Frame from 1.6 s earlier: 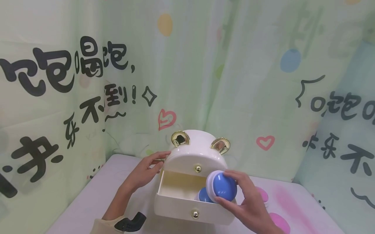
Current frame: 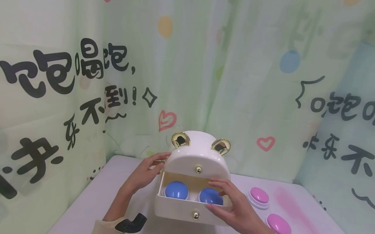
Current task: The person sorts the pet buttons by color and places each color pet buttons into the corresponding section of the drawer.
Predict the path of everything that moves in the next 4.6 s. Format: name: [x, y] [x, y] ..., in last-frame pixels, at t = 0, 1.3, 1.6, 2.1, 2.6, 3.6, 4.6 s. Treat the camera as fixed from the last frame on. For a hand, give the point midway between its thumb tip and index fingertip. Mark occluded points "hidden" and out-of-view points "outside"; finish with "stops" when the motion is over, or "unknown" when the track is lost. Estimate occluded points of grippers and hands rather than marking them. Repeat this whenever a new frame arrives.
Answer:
white middle drawer with gold knob: [196, 206] [196, 206] [196, 206] [196, 206] [196, 206] [194, 195] [194, 185]
right hand: [212, 194] [215, 203] [211, 210] [197, 226] [193, 220] [195, 205] [195, 190]

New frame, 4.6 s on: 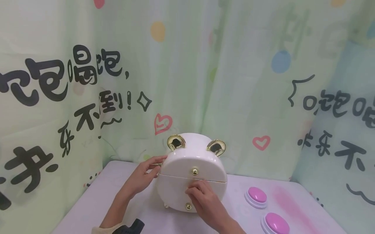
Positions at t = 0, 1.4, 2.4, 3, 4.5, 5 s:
white bottom drawer with gold knob: [186, 205] [186, 205] [185, 205] [188, 204] hidden [190, 216]
right hand: [192, 192] [194, 209] stops

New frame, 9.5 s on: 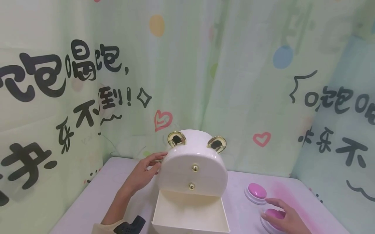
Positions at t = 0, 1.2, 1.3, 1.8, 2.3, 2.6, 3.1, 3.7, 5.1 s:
pink pet button: [273, 218] [273, 220] [274, 219] [274, 217] [271, 215] [267, 214] [259, 214] [251, 208] [219, 214]
right hand: [267, 204] [266, 212] [266, 212] [267, 209] [264, 206] [261, 205] [254, 208] [246, 203] [214, 209]

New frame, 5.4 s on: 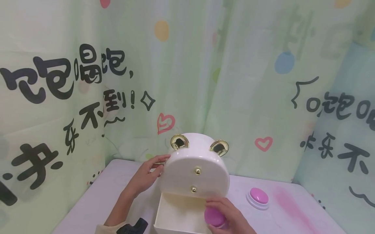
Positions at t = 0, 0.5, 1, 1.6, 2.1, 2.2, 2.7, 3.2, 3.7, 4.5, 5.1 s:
pink pet button: [214, 217] [190, 220] stops
right hand: [212, 214] [216, 212] [219, 210] [227, 210] [233, 206] [235, 204] [241, 202] [248, 197] [251, 194] [258, 189] [258, 189]

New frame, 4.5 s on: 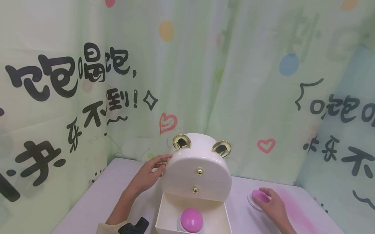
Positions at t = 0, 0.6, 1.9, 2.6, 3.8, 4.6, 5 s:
pink pet button: [259, 198] [258, 198] [259, 198] [266, 199] [269, 193] [260, 191] [250, 198]
right hand: [260, 191] [260, 191] [260, 193] [267, 193] [271, 186] [261, 189] [251, 194]

